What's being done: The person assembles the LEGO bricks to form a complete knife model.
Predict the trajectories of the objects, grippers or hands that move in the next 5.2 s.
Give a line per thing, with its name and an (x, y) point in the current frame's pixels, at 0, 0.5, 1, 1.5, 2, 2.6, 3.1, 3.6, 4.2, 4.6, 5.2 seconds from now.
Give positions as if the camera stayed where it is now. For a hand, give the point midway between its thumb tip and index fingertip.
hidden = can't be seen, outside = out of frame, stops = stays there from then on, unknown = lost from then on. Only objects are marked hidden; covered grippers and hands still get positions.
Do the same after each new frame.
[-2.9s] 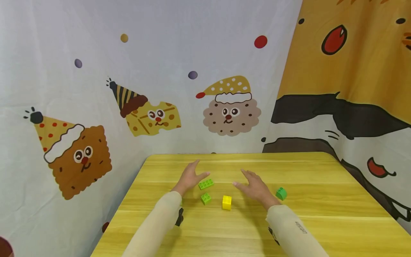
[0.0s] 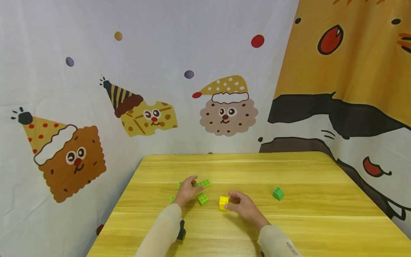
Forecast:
long lime green brick: (204, 184) (204, 184) (204, 184) (204, 184) (203, 183) (203, 182) (204, 180) (209, 180) (215, 183) (220, 186) (223, 193)
left hand: (201, 182) (202, 183) (202, 184) (201, 186) (201, 187) (201, 184) (202, 183) (208, 182) (214, 185) (219, 188) (222, 195)

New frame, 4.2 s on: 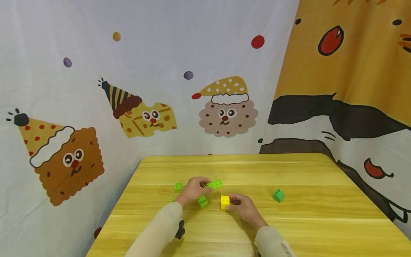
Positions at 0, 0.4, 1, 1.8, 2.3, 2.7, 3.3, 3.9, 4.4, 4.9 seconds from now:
long lime green brick: (215, 185) (220, 188) (223, 195) (225, 198) stops
left hand: (213, 187) (218, 190) (222, 197) (223, 200) (223, 200) (224, 201) (224, 201) (224, 202) (216, 190) (206, 186)

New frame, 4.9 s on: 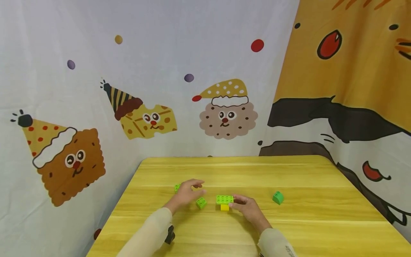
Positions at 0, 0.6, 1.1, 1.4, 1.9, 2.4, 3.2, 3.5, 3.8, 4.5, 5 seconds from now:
small lime green square brick: (173, 204) (173, 204) (173, 204) (173, 204) (174, 204) (173, 204) (179, 191) (186, 186) (193, 183) (204, 182) (212, 182)
left hand: (206, 187) (190, 186) (176, 194) (172, 199) (173, 205) (174, 206) (180, 193) (186, 188) (194, 185) (205, 183) (213, 183)

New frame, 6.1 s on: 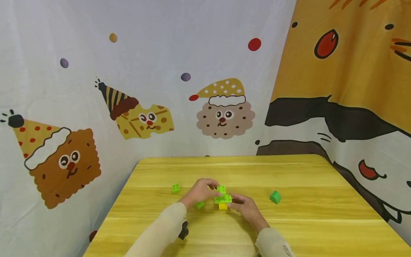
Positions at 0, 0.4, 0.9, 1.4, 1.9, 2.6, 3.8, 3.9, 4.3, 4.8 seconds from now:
left hand: (223, 192) (224, 196) (225, 198) (224, 197) (225, 197) (225, 197) (197, 174) (193, 172) (179, 170) (172, 176)

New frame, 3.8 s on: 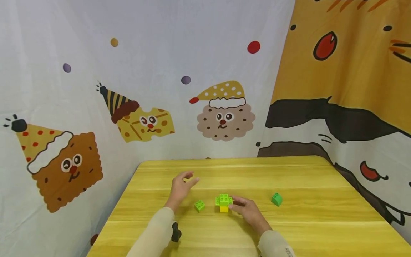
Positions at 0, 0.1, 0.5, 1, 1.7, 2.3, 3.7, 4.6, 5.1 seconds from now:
small lime green square brick: (177, 191) (177, 191) (177, 191) (177, 191) (177, 191) (177, 191) (176, 191) (174, 177) (180, 167)
left hand: (198, 176) (194, 174) (180, 172) (173, 179) (176, 189) (177, 192) (177, 194) (174, 180) (180, 169)

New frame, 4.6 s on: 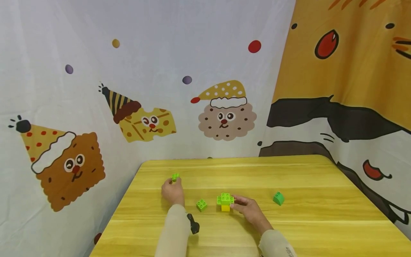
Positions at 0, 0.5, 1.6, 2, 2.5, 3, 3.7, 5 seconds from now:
small lime green square brick: (175, 177) (181, 167) (196, 161) (203, 160) (213, 167) (219, 171) (224, 181) (225, 193)
left hand: (175, 179) (182, 169) (196, 163) (204, 162) (213, 168) (219, 173) (224, 183) (226, 195)

